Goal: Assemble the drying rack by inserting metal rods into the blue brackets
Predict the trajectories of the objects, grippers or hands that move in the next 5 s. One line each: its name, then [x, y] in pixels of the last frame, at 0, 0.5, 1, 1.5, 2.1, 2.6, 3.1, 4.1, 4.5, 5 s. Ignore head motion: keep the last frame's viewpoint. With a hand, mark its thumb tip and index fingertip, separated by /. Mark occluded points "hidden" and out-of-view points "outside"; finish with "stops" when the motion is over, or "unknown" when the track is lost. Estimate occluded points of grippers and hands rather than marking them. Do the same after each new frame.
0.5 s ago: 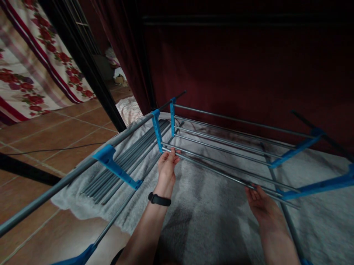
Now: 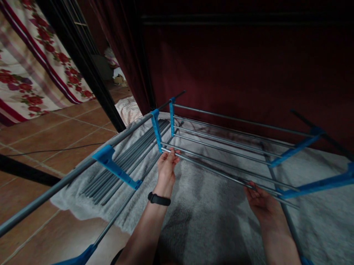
gray metal rod: [219, 172] [218, 170] [218, 168] [217, 166] [209, 164] [207, 164] [203, 165] [201, 170] [202, 173] [203, 174]
left hand: [176, 149]/[174, 151] [176, 149]/[172, 152] [184, 153]/[180, 152] [181, 153]/[179, 150] [181, 155]/[180, 151] [185, 158]/[184, 153] [196, 164]/[193, 162] [206, 177]/[213, 173] [207, 180]/[215, 176] [208, 181]/[216, 176]
right hand: [254, 188]/[258, 185] [256, 188]/[260, 186] [256, 182]/[259, 184] [265, 181]/[270, 187] [263, 181]/[268, 183] [266, 181]/[271, 185] [249, 181]/[253, 181] [244, 180]/[246, 180] [249, 183]/[250, 183] [253, 184]/[254, 184]

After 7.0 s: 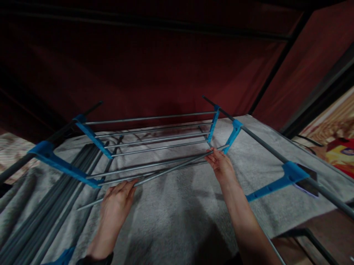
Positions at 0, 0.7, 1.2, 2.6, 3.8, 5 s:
gray metal rod: [166, 171] [165, 168] [157, 167] [155, 163] [162, 148] [160, 150]
left hand: [134, 187]/[137, 180] [132, 185]/[135, 179] [118, 185]/[120, 174] [89, 179]/[91, 171] [102, 175]/[93, 163] [100, 177]/[92, 167]
right hand: [213, 148]/[214, 151] [214, 145]/[214, 147] [213, 146]/[214, 147] [208, 154]/[209, 152] [212, 151]/[215, 150] [209, 150]/[213, 150]

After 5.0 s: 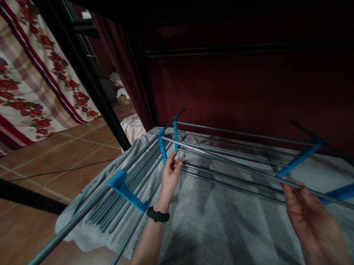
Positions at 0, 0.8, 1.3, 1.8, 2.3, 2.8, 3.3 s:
left hand: [181, 162]/[177, 153] [168, 159]/[156, 150] [169, 159]/[161, 149] stops
right hand: [299, 189]/[305, 191] [305, 190]/[314, 196] [308, 191]/[313, 193] [310, 191]/[313, 192] [308, 191]/[314, 192] [308, 193]/[314, 195] [304, 193]/[310, 194]

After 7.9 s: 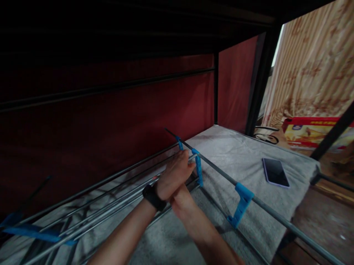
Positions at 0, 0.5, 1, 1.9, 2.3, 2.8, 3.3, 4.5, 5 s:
gray metal rod: [136, 196] [124, 206] [121, 209] [121, 208] [121, 208] [118, 209] [116, 210] [143, 193] [143, 193]
left hand: [192, 162]/[191, 155] [197, 157]/[195, 162] [195, 160]/[196, 161] [197, 160]/[195, 160] [198, 161]/[196, 160] [196, 162]/[194, 162] [176, 174]/[175, 174] outside outside

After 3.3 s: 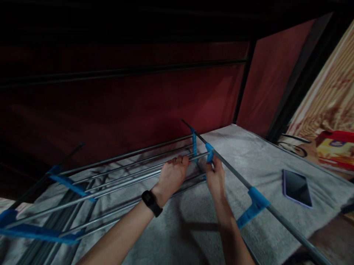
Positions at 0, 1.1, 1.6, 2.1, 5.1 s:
gray metal rod: [128, 183] [146, 176] stops
left hand: [187, 164]/[186, 164] [98, 231]/[101, 222] [65, 247]/[52, 238] [65, 249]/[59, 238] unknown

